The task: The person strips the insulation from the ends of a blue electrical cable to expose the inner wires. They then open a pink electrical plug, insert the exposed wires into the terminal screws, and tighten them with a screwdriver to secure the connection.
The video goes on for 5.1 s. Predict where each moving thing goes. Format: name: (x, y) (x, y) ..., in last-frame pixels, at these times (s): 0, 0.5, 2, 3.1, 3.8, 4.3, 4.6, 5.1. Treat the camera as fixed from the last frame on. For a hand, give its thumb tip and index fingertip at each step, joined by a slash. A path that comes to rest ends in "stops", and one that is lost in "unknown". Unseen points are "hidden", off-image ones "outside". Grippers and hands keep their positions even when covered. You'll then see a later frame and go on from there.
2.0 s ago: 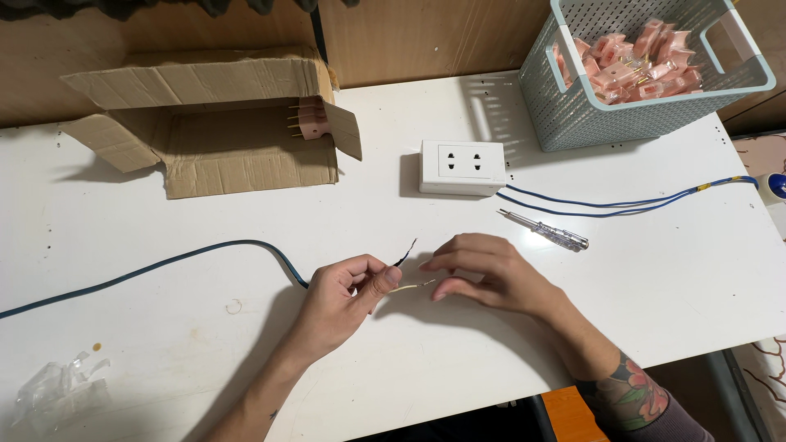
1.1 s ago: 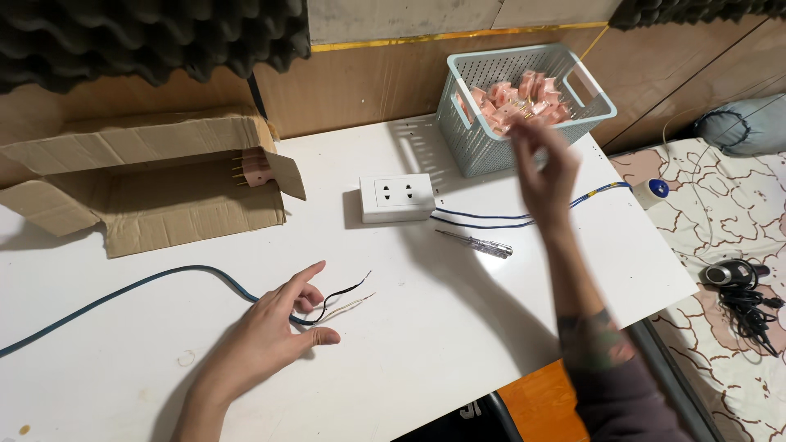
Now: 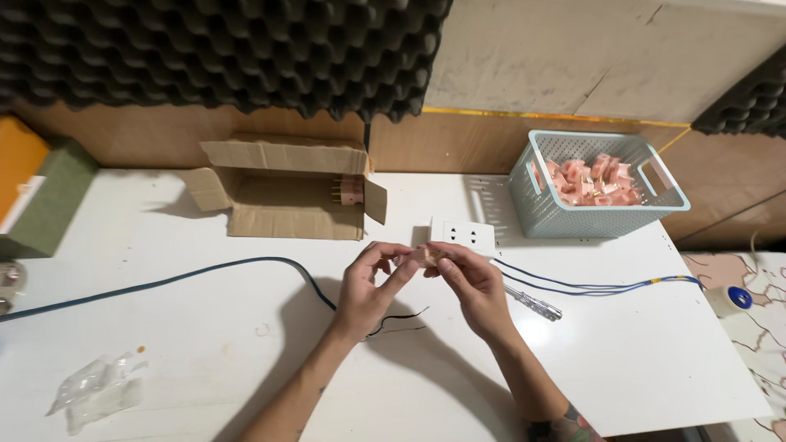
pink plug body: (424, 257) (416, 276) (411, 286) (470, 261) (491, 250) (438, 274) (406, 254) (393, 254)
clear-handled screwdriver: (531, 302) (531, 302) (531, 302) (531, 302) (531, 302) (531, 302) (538, 298) (550, 292)
clear plastic wrapper: (422, 255) (417, 279) (413, 287) (407, 237) (267, 289) (156, 331) stops
brass plug pins: hidden hidden hidden hidden (505, 236) (449, 264) (391, 244) (378, 239)
left hand: (417, 265)/(411, 251) (412, 270)/(412, 268) (406, 267)/(414, 275) (409, 242)/(409, 231) (218, 250)/(207, 235) (446, 290)/(430, 254) (411, 266)/(407, 243) (389, 262)/(397, 239)
right hand: (435, 261)/(429, 241) (426, 275)/(424, 280) (437, 280)/(424, 287) (494, 253)/(483, 252) (513, 246)/(509, 244) (451, 280)/(456, 275) (502, 281)/(503, 253) (541, 295)/(539, 290)

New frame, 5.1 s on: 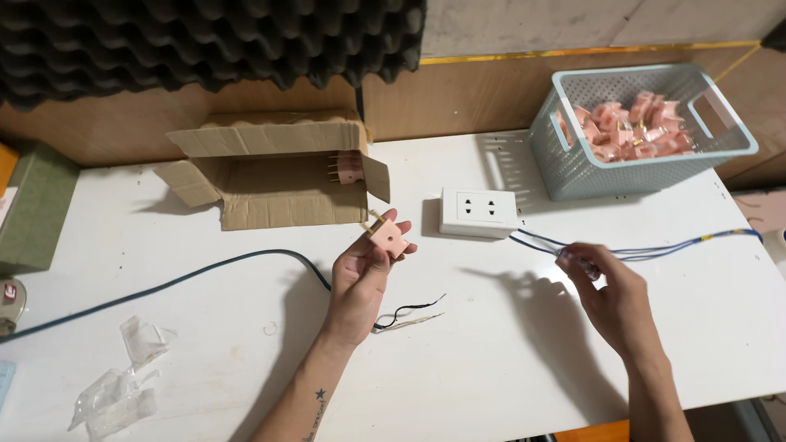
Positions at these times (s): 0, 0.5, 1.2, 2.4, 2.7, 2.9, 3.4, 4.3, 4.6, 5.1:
pink plug body: (389, 237) (400, 235) (413, 242) (417, 248) (415, 242) (417, 243) (422, 248) (427, 249) (426, 248) (432, 252)
clear-handled screwdriver: (577, 262) (478, 254) (482, 258) (481, 262) (479, 252) (480, 254) (489, 255) (488, 242) (490, 241) (492, 256)
brass plug pins: (371, 221) (396, 214) (412, 221) (422, 228) (416, 222) (418, 224) (424, 227) (427, 229) (425, 228) (433, 232)
left hand: (385, 248)/(394, 218) (393, 239)/(401, 238) (406, 246)/(411, 244) (413, 247)/(415, 259) (413, 245)/(411, 248) (415, 246)/(411, 252) (420, 248)/(420, 256) (429, 250)/(423, 248) (425, 250)/(423, 250) (431, 253)/(430, 254)
right hand: (566, 265)/(564, 260) (488, 265)/(494, 251) (488, 267)/(491, 256) (491, 270)/(483, 270) (506, 271)/(493, 244) (500, 260)/(495, 246) (512, 265)/(506, 239) (529, 242)/(526, 222) (528, 243)/(527, 225) (515, 247)/(514, 229)

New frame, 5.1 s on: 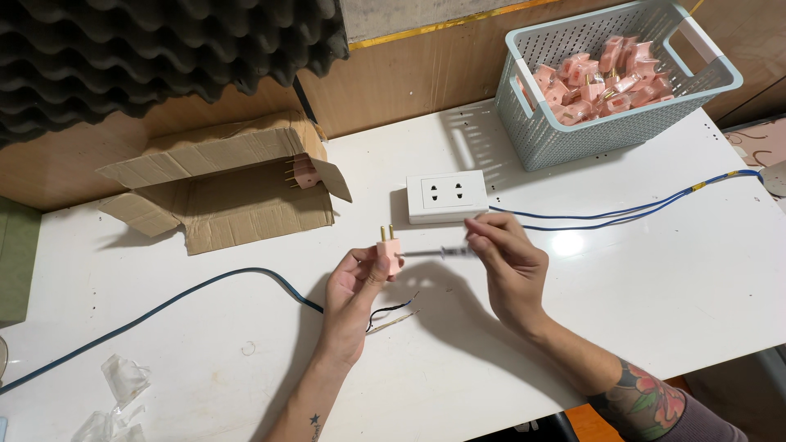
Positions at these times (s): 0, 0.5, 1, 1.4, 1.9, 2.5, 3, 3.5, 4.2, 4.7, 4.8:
pink plug body: (389, 254) (382, 250) (391, 255) (394, 257) (395, 256) (387, 252) (388, 253) (374, 250) (370, 255) (362, 241) (359, 239)
clear-handled screwdriver: (448, 252) (447, 244) (451, 240) (452, 239) (454, 245) (446, 236) (483, 206) (484, 209) (479, 208) (448, 226) (437, 239)
brass plug pins: (387, 233) (379, 230) (389, 233) (392, 236) (394, 236) (384, 231) (399, 245) (381, 235) (378, 239) (375, 224) (371, 222)
left hand: (385, 256)/(389, 256) (378, 253)/(383, 256) (384, 255)/(393, 261) (388, 257)/(396, 263) (388, 258)/(397, 264) (380, 253)/(388, 255) (388, 267)/(383, 256) (367, 251)/(368, 251) (385, 267)/(355, 240) (371, 255)/(353, 229) (368, 253)/(349, 228)
right hand: (475, 237)/(471, 218) (462, 243)/(478, 229) (477, 242)/(482, 197) (483, 237)/(486, 200) (477, 251)/(480, 222) (466, 235)/(471, 205) (523, 189)/(525, 170) (523, 189)/(523, 171) (522, 188)/(522, 169) (467, 221)/(475, 206) (457, 236)/(462, 221)

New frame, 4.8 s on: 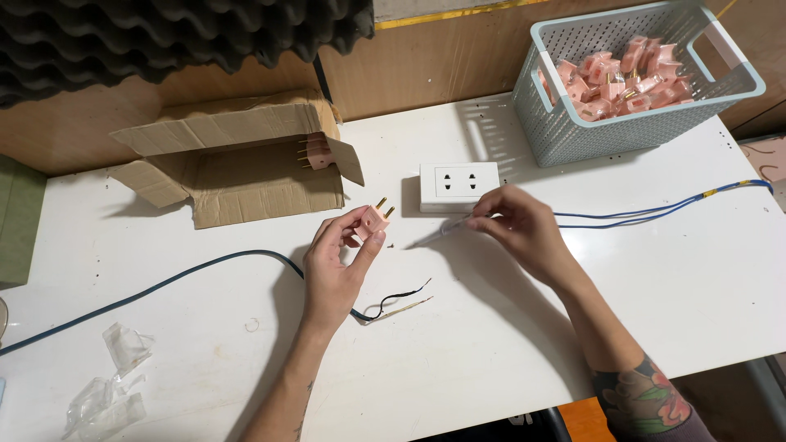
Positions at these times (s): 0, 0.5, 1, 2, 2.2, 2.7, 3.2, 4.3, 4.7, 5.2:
pink plug body: (372, 222) (382, 231) (409, 245) (387, 234) (388, 234) (389, 233) (395, 234) (405, 244) stops
pink plug cover half: hidden (395, 243) (425, 260) (430, 250) (429, 252) stops
clear-handled screwdriver: (452, 227) (438, 224) (431, 228) stops
brass plug pins: (386, 206) (401, 221) (429, 234) (391, 214) (391, 213) (392, 212) (401, 213) (414, 224) stops
left hand: (382, 237)/(363, 211) (391, 246)/(379, 218) (424, 262)/(414, 227) (377, 233)/(395, 238) (378, 233)/(399, 229) (376, 233)/(400, 235) (404, 254)/(406, 229) (423, 263)/(418, 237) stops
right hand: (470, 226)/(476, 212) (464, 233)/(464, 223) (422, 276)/(427, 248) (433, 265)/(434, 236) (435, 266)/(431, 236) (437, 267)/(431, 234) (440, 270)/(432, 230) (432, 251)/(426, 240) (435, 249)/(430, 241) (438, 252)/(433, 243)

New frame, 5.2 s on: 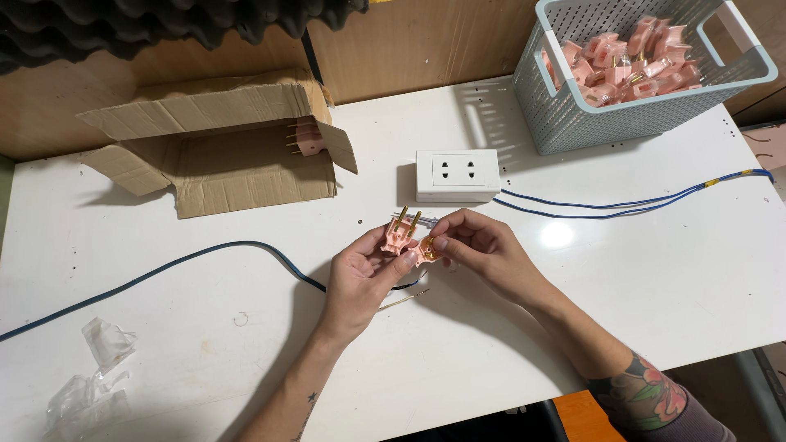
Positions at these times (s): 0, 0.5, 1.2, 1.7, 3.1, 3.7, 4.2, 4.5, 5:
pink plug body: (398, 238) (394, 234) (389, 228) (329, 200) (399, 236) (411, 240) (409, 239) (407, 237) (400, 237)
brass plug pins: (410, 217) (405, 213) (398, 208) (333, 183) (407, 221) (420, 227) (417, 224) (416, 224) (408, 221)
left hand: (420, 254)/(413, 227) (418, 252)/(411, 226) (377, 228)/(400, 221) (331, 213)/(326, 184) (398, 246)/(404, 222) (411, 256)/(422, 236) (409, 255)/(417, 231) (409, 254)/(417, 229) (399, 245)/(412, 227)
right hand: (435, 244)/(430, 235) (431, 258)/(421, 228) (438, 260)/(430, 224) (444, 258)/(438, 226) (448, 238)/(445, 233) (442, 246)/(445, 241) (445, 248)/(442, 244) (443, 251)/(441, 245) (442, 256)/(436, 244)

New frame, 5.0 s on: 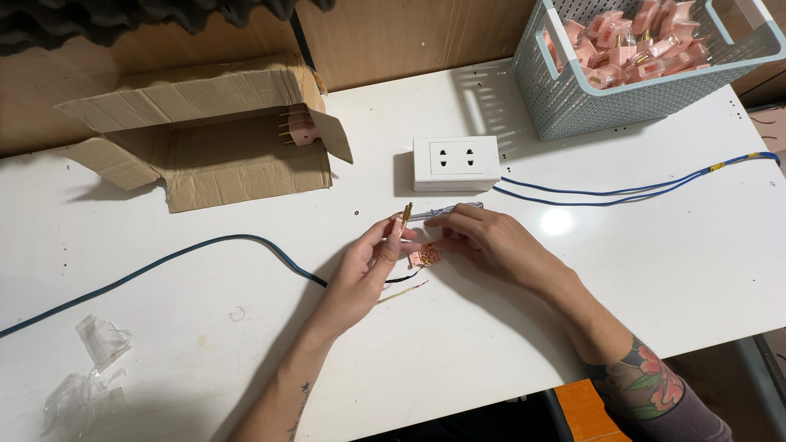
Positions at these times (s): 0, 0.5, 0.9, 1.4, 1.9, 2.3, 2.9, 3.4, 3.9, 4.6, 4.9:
pink plug body: (398, 228) (399, 229) (397, 229) (418, 238) (414, 242) (372, 241) (391, 250) hidden hidden hidden hidden
brass plug pins: (407, 212) (403, 211) (413, 221) (427, 230) (440, 238) (451, 245) (442, 235) (443, 242) (439, 242) (438, 238) (439, 233)
left hand: (397, 237)/(411, 218) (395, 236)/(415, 223) (401, 243)/(401, 208) (409, 255)/(416, 222) (407, 251)/(417, 225) (370, 255)/(377, 230) (394, 255)/(400, 243) (419, 273)/(418, 253) (412, 260)/(413, 258) (405, 257)/(401, 273) (407, 248)/(404, 227)
right hand: (442, 247)/(436, 235) (440, 253)/(440, 245) (442, 253)/(436, 249) (428, 231)/(416, 217) (430, 234)/(415, 231) (446, 233)/(439, 229) (448, 239)/(438, 230) (448, 237)/(441, 230) (442, 254)/(435, 240) (450, 249)/(448, 239) (445, 261)/(435, 254)

